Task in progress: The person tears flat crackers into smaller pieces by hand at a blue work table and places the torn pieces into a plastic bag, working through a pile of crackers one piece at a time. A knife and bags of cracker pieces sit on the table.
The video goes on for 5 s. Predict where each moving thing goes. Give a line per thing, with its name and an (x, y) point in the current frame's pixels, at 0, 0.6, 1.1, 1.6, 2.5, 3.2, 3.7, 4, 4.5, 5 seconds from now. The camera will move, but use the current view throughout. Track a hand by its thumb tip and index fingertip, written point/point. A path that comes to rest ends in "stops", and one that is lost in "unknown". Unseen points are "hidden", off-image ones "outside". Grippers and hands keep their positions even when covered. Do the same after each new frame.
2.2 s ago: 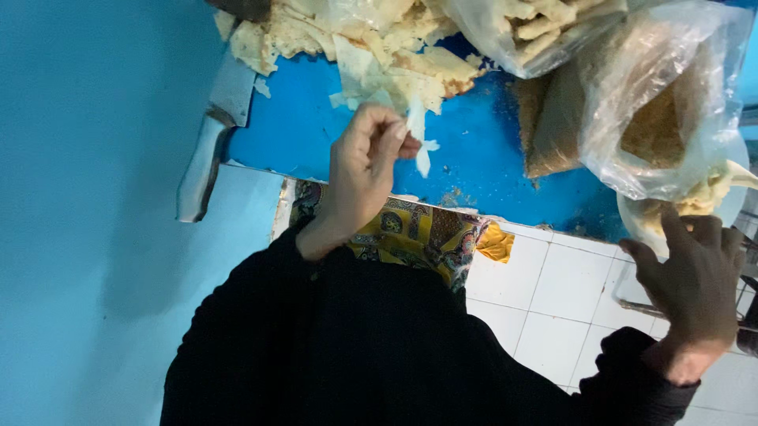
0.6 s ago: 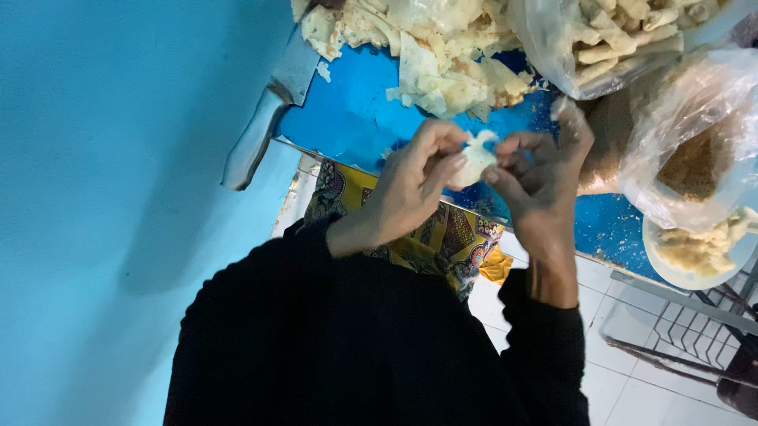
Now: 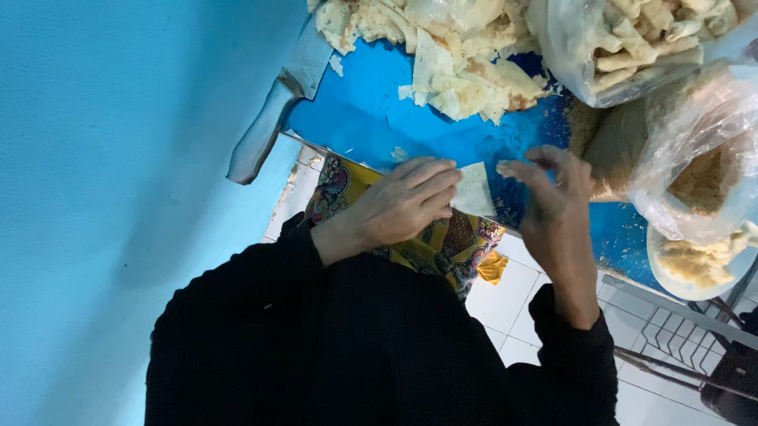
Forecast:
thin pale pastry wrapper: (473, 191) (475, 191) (472, 191) (473, 190) (467, 190) (472, 190) (472, 189) (473, 189) (471, 183) (477, 172)
left hand: (450, 214)/(453, 191) (443, 209)/(459, 198) (443, 208)/(459, 200) (442, 202)/(447, 188) (443, 187)/(435, 184) (442, 206)/(462, 190) (450, 209)/(462, 198) (450, 209)/(462, 198) (450, 205)/(461, 197) (462, 187)/(472, 178)
right hand: (522, 191)/(506, 168) (501, 197)/(490, 167) (702, 197)/(701, 180) (659, 170)/(664, 154) (491, 222)/(491, 202) (499, 215)/(496, 199) (491, 215)/(492, 192) (490, 210)/(496, 177) (478, 199)/(494, 157) (479, 193)/(504, 140)

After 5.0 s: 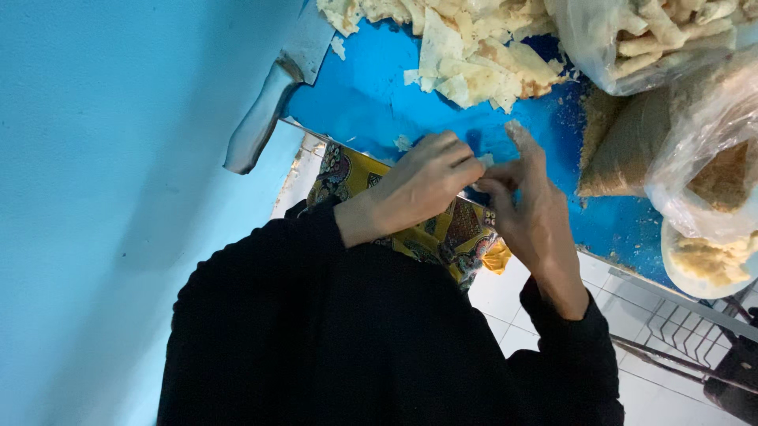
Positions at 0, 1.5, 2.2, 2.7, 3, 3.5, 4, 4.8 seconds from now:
triangular pastry wrapper: hidden hidden hidden hidden hidden hidden (491, 97) (493, 70)
left hand: (468, 178)/(479, 169) (469, 178)/(475, 168) (467, 194)/(469, 173) (468, 133)/(471, 80) (450, 118)/(450, 78) (450, 105)/(449, 73) (495, 66)/(493, 85) (476, 66)/(474, 64)
right hand: (486, 185)/(515, 129) (495, 182)/(522, 140) (499, 200)/(509, 168) (500, 167)/(510, 125) (674, 83)/(738, 22) (534, 72)/(558, 34) (521, 101)/(560, 25) (527, 107)/(559, 42)

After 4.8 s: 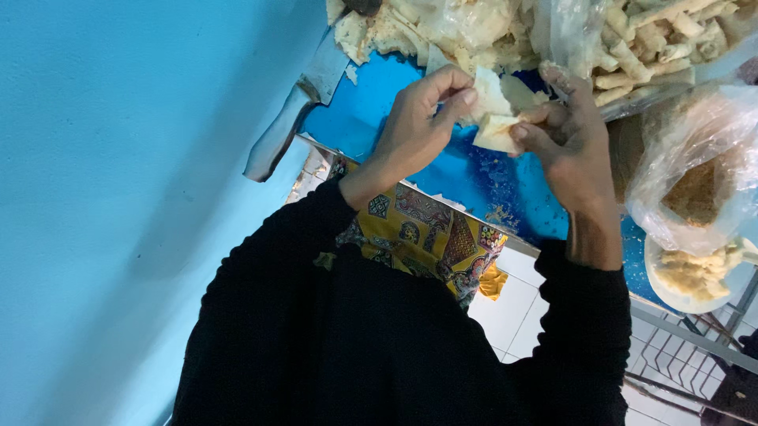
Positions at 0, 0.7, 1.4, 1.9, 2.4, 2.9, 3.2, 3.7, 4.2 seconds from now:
triangular pastry wrapper: (488, 97) (450, 182) (447, 157) (391, 116) (400, 115) (470, 161) (472, 181) (472, 192) (467, 191)
torn pastry scrap: (497, 134) (495, 121) (515, 172) (490, 173) hidden hidden hidden hidden hidden
left hand: (473, 92)/(471, 91) (482, 114)/(492, 110) (448, 160)/(447, 154) (488, 174)/(492, 157) (411, 132)/(403, 122) (463, 139)/(474, 142) (450, 192)/(455, 169) (443, 215)/(457, 202) (438, 210)/(457, 201)
right hand: (519, 130)/(545, 76) (505, 164)/(555, 102) (537, 163)/(551, 115) (518, 176)/(534, 123) (521, 114)/(555, 67) (488, 165)/(521, 110) (510, 190)/(529, 149) (638, 293)/(673, 265) (621, 295)/(648, 259)

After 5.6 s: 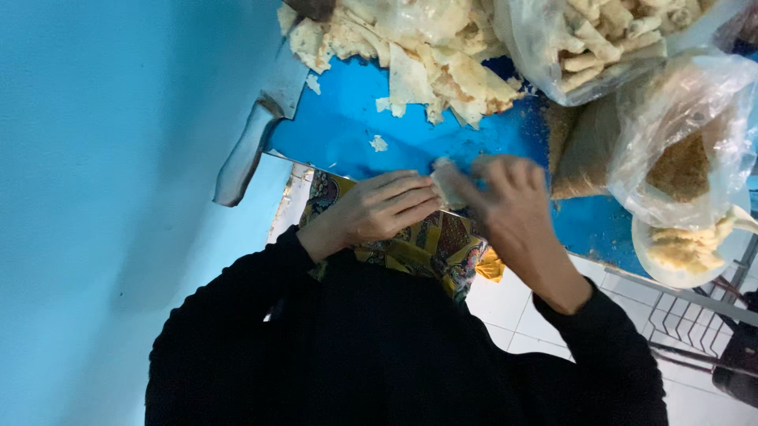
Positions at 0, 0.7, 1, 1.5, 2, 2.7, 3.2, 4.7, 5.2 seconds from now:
triangular pastry wrapper: (448, 188) (448, 188) (450, 188) (446, 189) (445, 191) (447, 187) (450, 176) (453, 172) hidden
left hand: (419, 212)/(437, 202) (418, 209)/(432, 200) (416, 211)/(426, 201) (424, 194)/(414, 184) (426, 192)/(417, 187) (436, 219)/(441, 197) (437, 192)/(440, 184) (435, 195)/(436, 175) (438, 134)/(434, 85)
right hand: (483, 193)/(455, 165) (642, 172)/(650, 156) (633, 166)/(629, 148) (493, 196)/(505, 179) (472, 205)/(480, 183) (472, 202)/(479, 162) (450, 195)/(463, 146) (471, 192)/(467, 159) (501, 143)/(519, 103)

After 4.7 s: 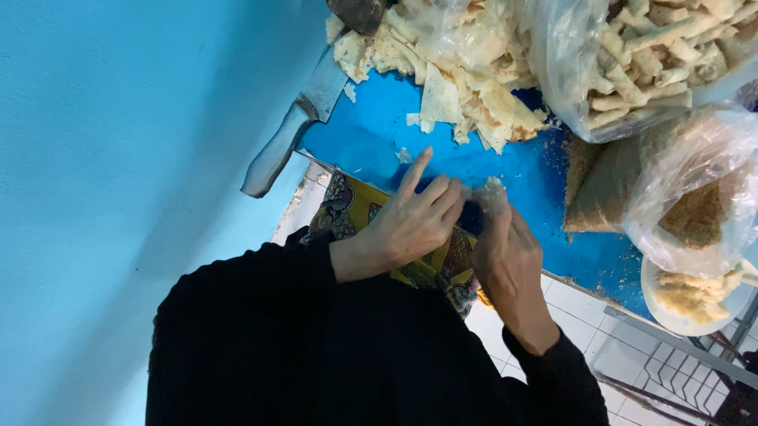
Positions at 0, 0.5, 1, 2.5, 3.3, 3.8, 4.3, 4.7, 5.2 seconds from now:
stack of pale yellow pastry wrappers: hidden hidden hidden hidden (505, 128) (463, 165) (573, 176) (460, 187) (465, 182)
left hand: (452, 213)/(454, 193) (463, 154)/(466, 107) outside outside (473, 132)/(494, 79) (451, 151)/(454, 122) (371, 148)/(375, 131) (434, 177)/(464, 172) (467, 207)/(474, 188)
right hand: (487, 214)/(489, 182) (523, 170)/(546, 134) outside outside (516, 125)/(550, 80) (464, 198)/(530, 123) (539, 190)/(573, 161) (492, 179)/(547, 129) (484, 198)/(528, 145)

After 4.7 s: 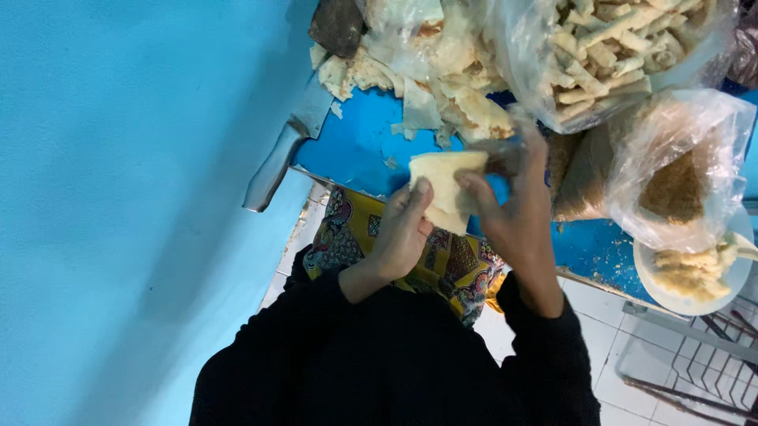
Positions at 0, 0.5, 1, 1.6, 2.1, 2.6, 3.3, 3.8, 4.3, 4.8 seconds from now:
stack of pale yellow pastry wrappers: (445, 187) (451, 183) (376, 131) (359, 128) stops
fan-shaped pastry wrapper: hidden (446, 188) (585, 189) (475, 207) (473, 211) stops
left hand: (421, 180)/(449, 174) (454, 205)/(461, 188) (379, 143)/(358, 111) (445, 231)/(456, 223) stops
right hand: (473, 176)/(516, 124) (469, 195)/(504, 142) (576, 190)/(620, 165) (617, 260)/(644, 236) (617, 297)/(650, 262) (623, 288)/(669, 266) (525, 240)/(506, 218) (514, 213)/(485, 191) (500, 203)/(482, 197) (504, 211)/(488, 190)

